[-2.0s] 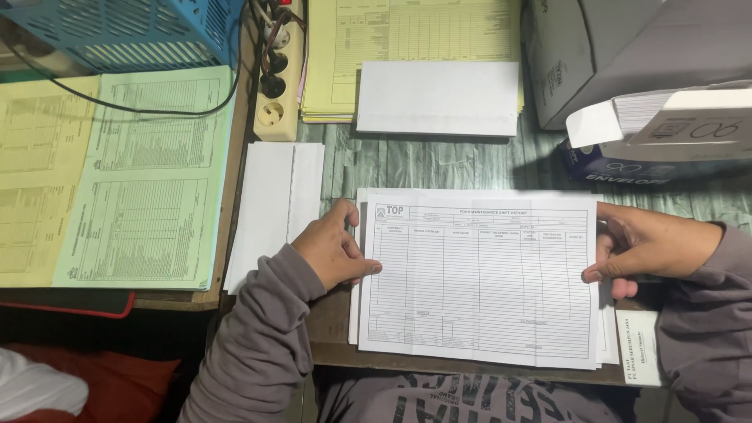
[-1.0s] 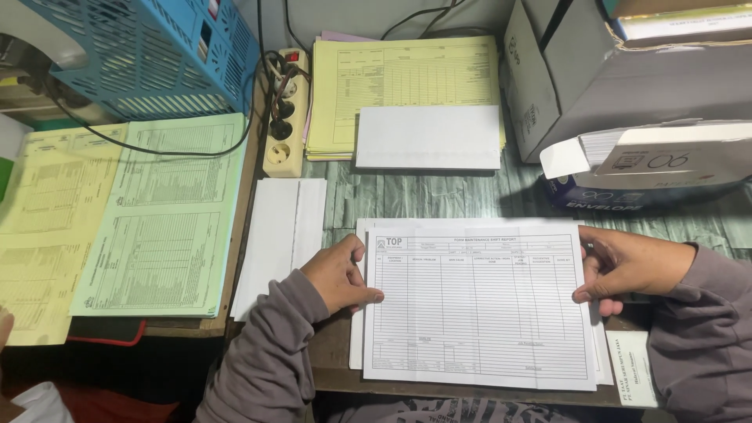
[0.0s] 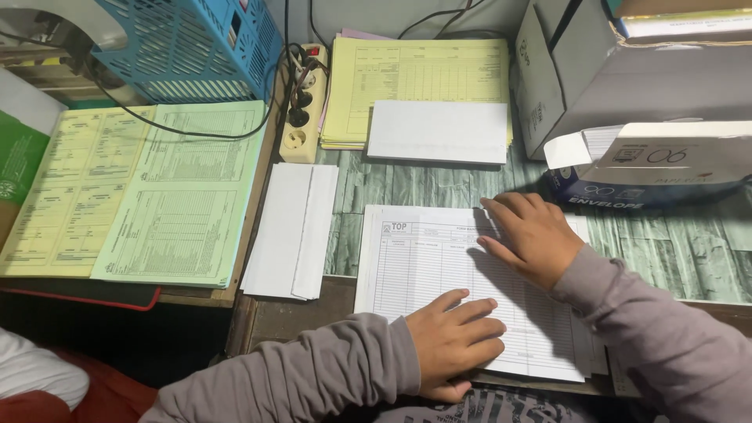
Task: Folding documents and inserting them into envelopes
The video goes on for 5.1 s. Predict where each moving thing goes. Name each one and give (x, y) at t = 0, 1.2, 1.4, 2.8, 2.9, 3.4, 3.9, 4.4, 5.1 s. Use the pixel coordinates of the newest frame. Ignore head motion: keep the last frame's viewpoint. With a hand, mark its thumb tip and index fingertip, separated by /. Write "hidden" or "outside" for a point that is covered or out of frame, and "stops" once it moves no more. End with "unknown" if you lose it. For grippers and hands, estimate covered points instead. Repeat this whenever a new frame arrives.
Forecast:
left hand: (464, 379)/(494, 344) (459, 335)/(495, 281) (462, 332)/(495, 277) (473, 350)/(493, 275) (473, 350)/(492, 274) (483, 319)/(482, 270) (476, 293)/(475, 261) (424, 222)/(399, 227) (433, 216)/(410, 230)
right hand: (480, 241)/(484, 202) (451, 233)/(457, 182) (451, 236)/(453, 179) (490, 208)/(471, 171) (497, 206)/(475, 170) (499, 207)/(481, 178) (495, 208)/(479, 182) (501, 207)/(472, 180) (495, 198)/(468, 182)

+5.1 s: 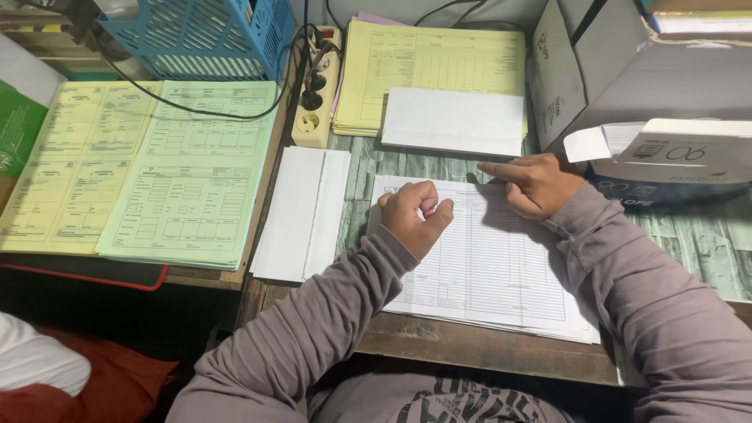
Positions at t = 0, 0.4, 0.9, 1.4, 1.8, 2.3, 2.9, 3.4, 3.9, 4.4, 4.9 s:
left hand: (451, 204)/(426, 217) (455, 201)/(432, 217) (465, 210)/(440, 224) (449, 216)/(427, 231) (453, 234)/(429, 249) (469, 244)/(450, 235) (463, 273)/(477, 232) (466, 270)/(471, 204) (464, 283)/(458, 201) (443, 223)/(424, 168) (446, 240)/(426, 180)
right hand: (509, 189)/(482, 173) (507, 189)/(482, 172) (510, 189)/(481, 168) (508, 190)/(480, 168) (507, 187)/(480, 168) (511, 199)/(485, 173) (498, 262)/(491, 215) (506, 261)/(509, 203) (497, 272)/(506, 207) (549, 228)/(549, 188) (532, 238)/(537, 194)

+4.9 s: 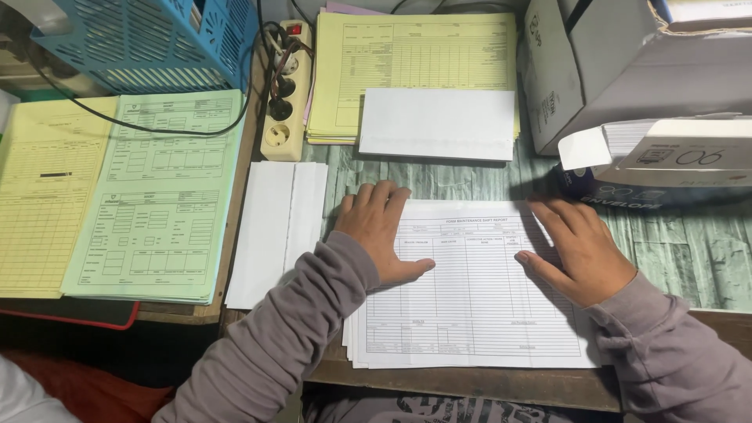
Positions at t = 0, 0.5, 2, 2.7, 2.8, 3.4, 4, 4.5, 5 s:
stack of white printed forms: (474, 283) (471, 296) (520, 190) (506, 192) (504, 189) (501, 191) (460, 266) (459, 271) (458, 274)
left hand: (430, 264)/(406, 196) (426, 272)/(402, 219) (386, 219)/(371, 182) (366, 203)/(343, 176) (370, 201)/(342, 175) (374, 213)/(351, 183) (374, 246)/(356, 211) (368, 233)/(331, 216) (454, 327)/(454, 248)
right hand: (526, 257)/(530, 206) (516, 273)/(522, 207) (613, 248)/(726, 201) (622, 234)/(663, 202) (608, 229)/(643, 199) (591, 226)/(656, 180) (544, 262)/(552, 233) (543, 252)/(583, 230) (463, 288)/(463, 225)

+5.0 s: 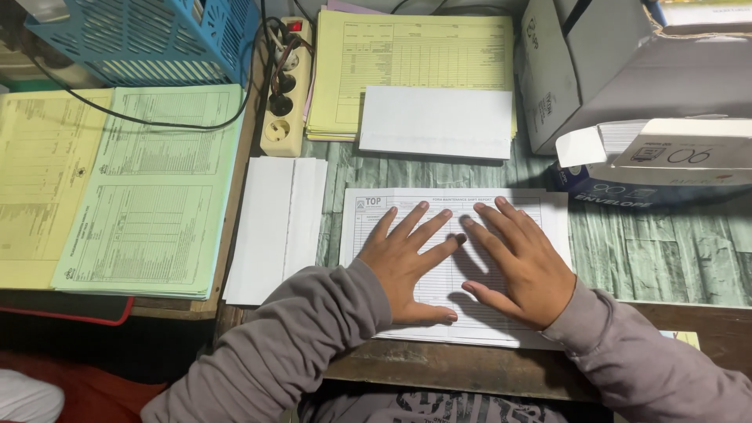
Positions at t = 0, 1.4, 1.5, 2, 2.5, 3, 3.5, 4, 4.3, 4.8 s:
white envelope: (436, 121) (436, 121) (436, 121) (436, 121) (436, 121) (440, 113) (421, 156) (429, 158) stops
left hand: (455, 320)/(455, 243) (487, 335)/(466, 232) (484, 335)/(465, 234) (455, 329)/(421, 230) (471, 311)/(422, 234) (447, 236)/(437, 206) (403, 192)/(400, 186) (420, 207)/(411, 195) (426, 218)/(418, 194) (414, 189)/(360, 159)
right hand: (463, 282)/(464, 221) (487, 298)/(503, 227) (487, 298)/(503, 227) (488, 295)/(501, 225) (488, 166)/(481, 132) (502, 156)/(501, 154) (464, 204)/(467, 175) (478, 186)/(482, 145) (474, 196)/(482, 156) (493, 165)/(506, 135)

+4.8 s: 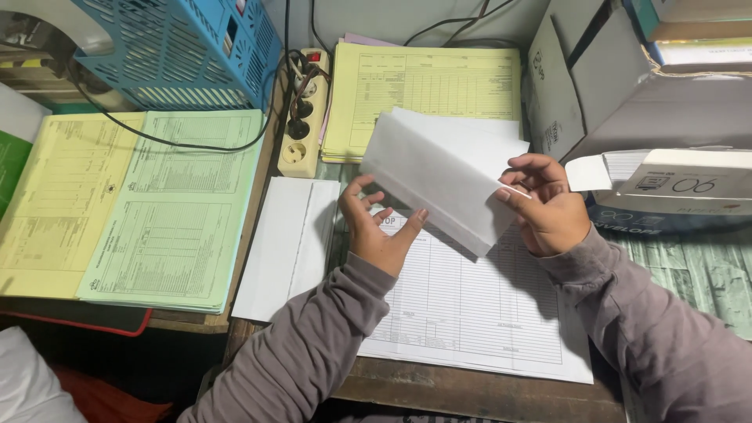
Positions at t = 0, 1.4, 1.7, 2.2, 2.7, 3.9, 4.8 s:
white envelope: (441, 181) (442, 215) (462, 191) (451, 194) (493, 168) (419, 224) (432, 282)
folded white printed form: hidden hidden hidden hidden (416, 179) hidden (469, 160)
left hand: (424, 212)/(373, 182) (387, 228)/(377, 200) (403, 211)/(376, 180) (424, 221)/(418, 228) (395, 200)/(395, 199) (415, 216)/(405, 228) (471, 330)/(440, 274)
right hand: (501, 190)/(514, 161) (472, 232)/(462, 194) (482, 217)/(478, 185) (469, 237)/(469, 210) (512, 201)/(517, 185) (496, 213)/(471, 212) (484, 215)/(495, 193)

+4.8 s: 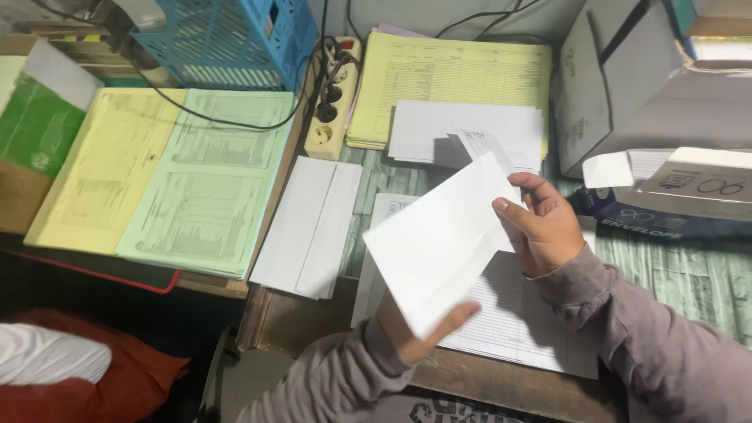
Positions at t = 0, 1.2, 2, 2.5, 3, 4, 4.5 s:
white envelope: (441, 244) (314, 220) (304, 228) stops
folded white printed form: (488, 149) (495, 189) (484, 206) (472, 205) (453, 207) (463, 279) (466, 282)
left hand: (476, 306)/(450, 251) (353, 233)/(305, 199) (470, 208)/(454, 191) (437, 193)/(434, 183) (387, 188)/(376, 162) (386, 255)/(374, 214) (448, 333)/(469, 276)
right hand: (498, 203)/(511, 183) (512, 199)/(508, 179) (485, 230)/(505, 202) (505, 222)/(504, 180) (541, 272)/(523, 185) (551, 301)/(549, 259) (542, 291)/(551, 250)

